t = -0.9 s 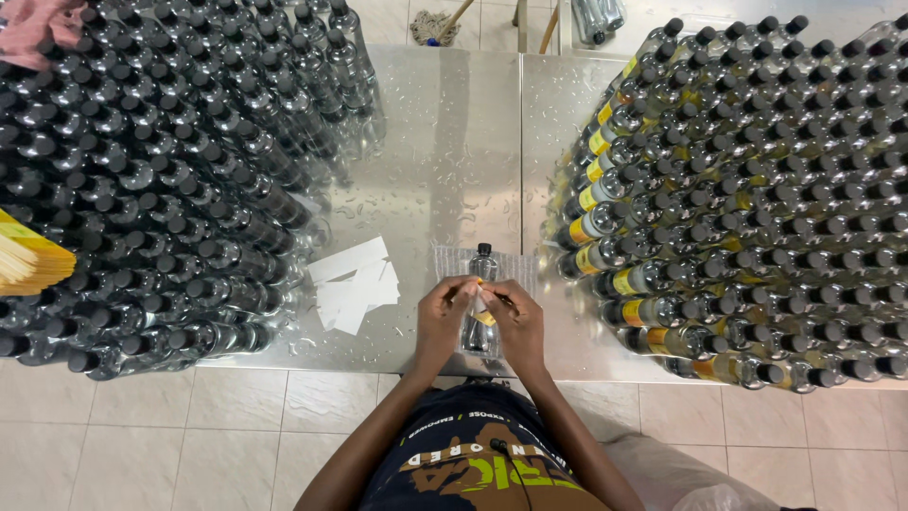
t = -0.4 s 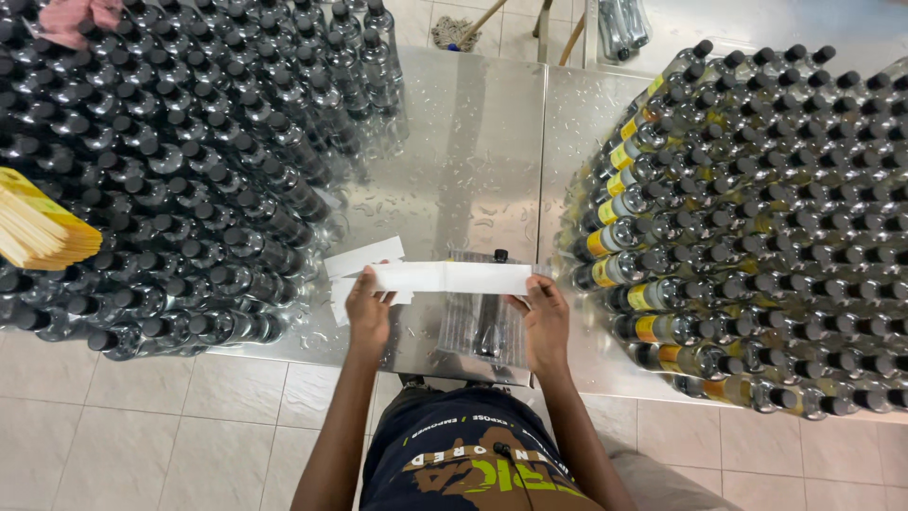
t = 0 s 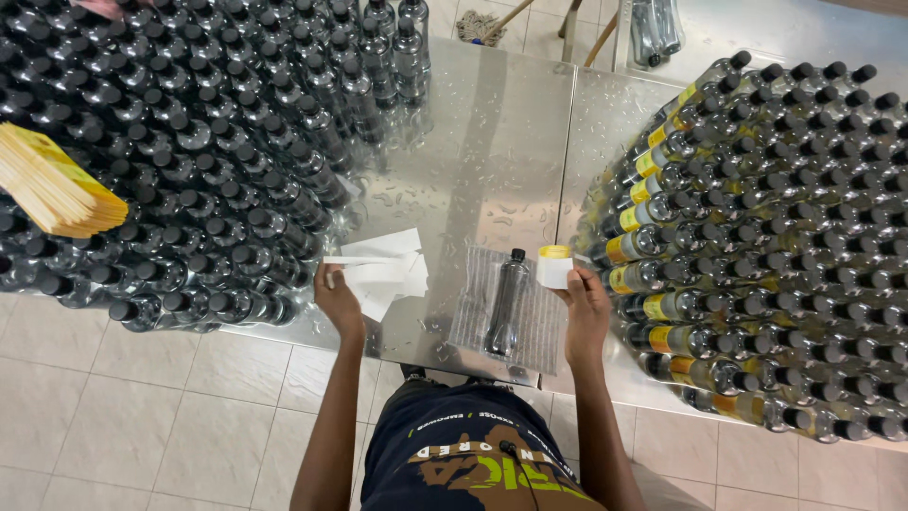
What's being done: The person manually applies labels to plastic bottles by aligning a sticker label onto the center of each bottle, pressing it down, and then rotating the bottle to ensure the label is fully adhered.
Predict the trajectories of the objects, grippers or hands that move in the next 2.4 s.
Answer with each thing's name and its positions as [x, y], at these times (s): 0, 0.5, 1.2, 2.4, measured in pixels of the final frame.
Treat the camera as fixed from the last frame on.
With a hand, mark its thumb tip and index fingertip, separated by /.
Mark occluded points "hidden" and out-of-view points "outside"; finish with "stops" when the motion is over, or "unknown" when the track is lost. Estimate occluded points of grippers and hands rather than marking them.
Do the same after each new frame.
yellow sticker label: [555, 265] [494, 278] [500, 304] [511, 311]
white backing paper strip: [355, 261] [375, 260] stops
left hand: [338, 272]/[319, 265] [454, 289]/[481, 302] [491, 304]/[483, 306] [509, 305]/[492, 308]
right hand: [578, 283]/[571, 276] [516, 317]/[506, 309] [589, 330]/[573, 308] [513, 316]/[530, 315]

